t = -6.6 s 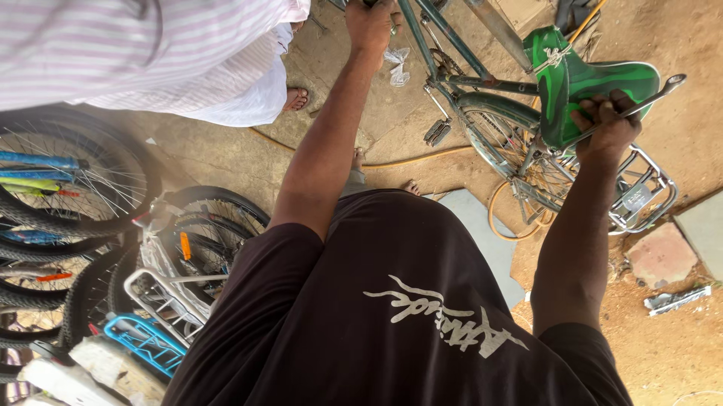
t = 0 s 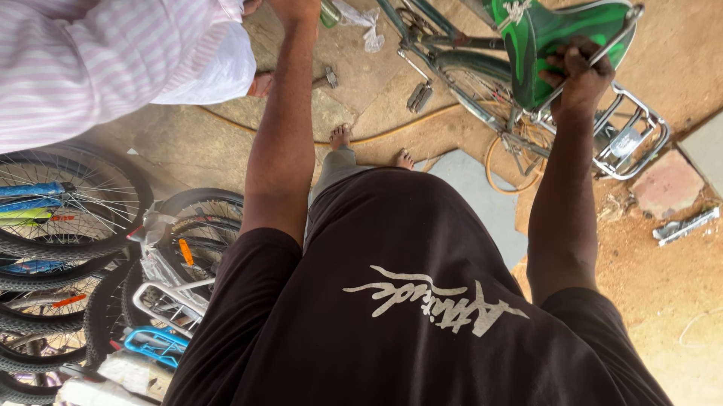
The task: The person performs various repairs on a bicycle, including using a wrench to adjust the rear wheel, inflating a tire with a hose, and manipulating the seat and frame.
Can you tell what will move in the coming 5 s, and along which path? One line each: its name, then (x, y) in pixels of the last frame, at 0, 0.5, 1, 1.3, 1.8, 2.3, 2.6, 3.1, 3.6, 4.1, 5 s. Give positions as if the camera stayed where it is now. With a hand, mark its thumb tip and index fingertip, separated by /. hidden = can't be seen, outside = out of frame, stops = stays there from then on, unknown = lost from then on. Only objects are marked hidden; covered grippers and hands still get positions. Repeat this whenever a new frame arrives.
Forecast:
metal ring wrench: (592, 60) (473, 77) (486, 114) (488, 127) (458, 67) (418, 31) (449, 52) (433, 32) outside outside outside
green bicycle with camouflage seat: (469, 43) (460, 42) (450, 40) (446, 39) (442, 39) (435, 41) (430, 41) (437, 30) (421, 19) (420, 27) (425, 24)
right hand: (572, 50)/(573, 37) (454, 75)/(457, 40) (469, 131)/(478, 93) (472, 135)/(483, 107) (465, 45)/(484, 7) (419, 54)/(428, 5) (445, 76)/(452, 35) (445, 37)/outside (459, 5)/outside (452, 1)/outside (448, 1)/outside

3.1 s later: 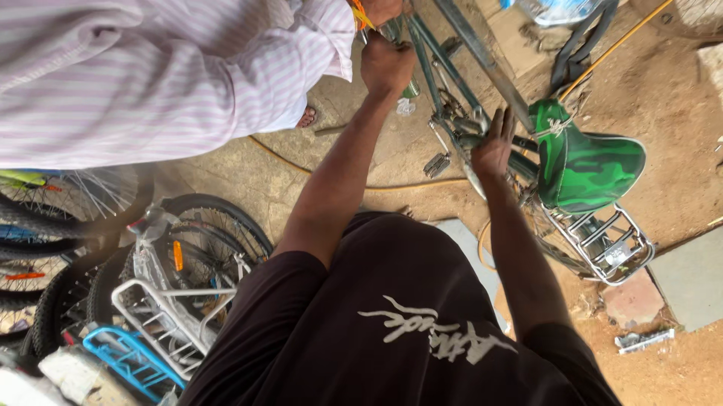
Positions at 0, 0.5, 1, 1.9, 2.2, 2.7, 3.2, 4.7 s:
metal ring wrench: (483, 126) (500, 93) (508, 91) (494, 91) (491, 68) (475, 26) (445, 118) (472, 137)
green bicycle with camouflage seat: (497, 130) (485, 118) (483, 123) (487, 122) (481, 120) (476, 112) (485, 136) (500, 129)
left hand: (403, 46)/(384, 35) (401, 50)/(389, 53) (404, 47)/(388, 43) (403, 47)/(388, 48) (401, 52)/(389, 54) (403, 48)/(390, 51) (407, 57)/(394, 56) (403, 47)/(389, 34)
right hand: (492, 133)/(504, 105) (507, 111)/(523, 77) (503, 107)/(521, 77) (503, 107)/(515, 68) (504, 80)/(515, 32) (482, 53)/(484, 10) (450, 131)/(440, 112) (469, 119)/(463, 106)

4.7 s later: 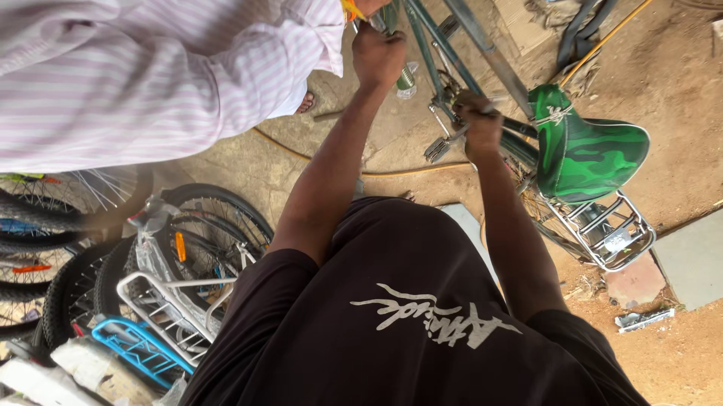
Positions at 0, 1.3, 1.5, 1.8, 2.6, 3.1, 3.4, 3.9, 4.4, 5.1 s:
metal ring wrench: (469, 126) (557, 130) (619, 179) (620, 179) (501, 121) (558, 165) (543, 66) (502, 111) (535, 104) (556, 98)
green bicycle with camouflage seat: (497, 118) (497, 128) (491, 127) (493, 126) (489, 125) (483, 124) (480, 127) (474, 121) (477, 125) (483, 128)
left hand: (395, 34)/(381, 20) (385, 36)/(369, 28) (363, 36)/(353, 28) (361, 28)/(346, 19) (376, 35)/(369, 35) (385, 32)/(367, 24) (387, 32)/(373, 31) (382, 32)/(356, 19) (389, 35)/(379, 30) (384, 39)/(364, 25)
right hand: (465, 107)/(460, 94) (541, 134)/(550, 114) (601, 171)/(606, 157) (602, 173)/(606, 160) (489, 105)/(495, 91) (619, 85)/(634, 54) (551, 37)/(557, 11) (496, 97)/(500, 72) (514, 94)/(536, 59) (537, 109)/(577, 49)

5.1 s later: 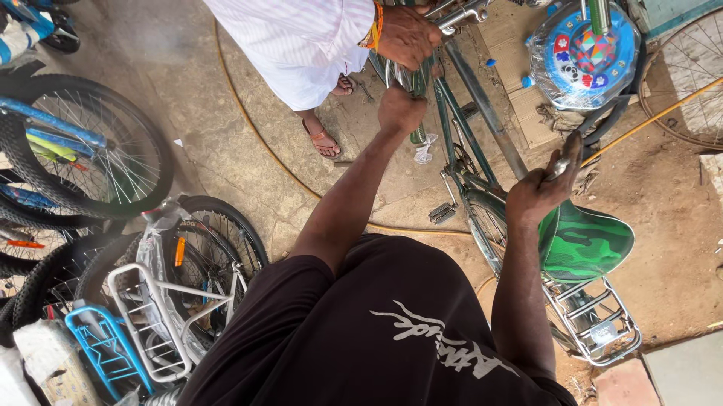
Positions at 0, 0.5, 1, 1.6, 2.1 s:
metal ring wrench: (557, 170) (560, 172) (489, 165) (492, 191) (502, 190)
green bicycle with camouflage seat: (491, 189) (492, 192) (508, 191) (515, 197) (507, 196)
right hand: (540, 177)/(576, 134) (547, 183)/(587, 138) (492, 177)/(502, 147) (491, 201)/(505, 179) (502, 209)/(513, 181)

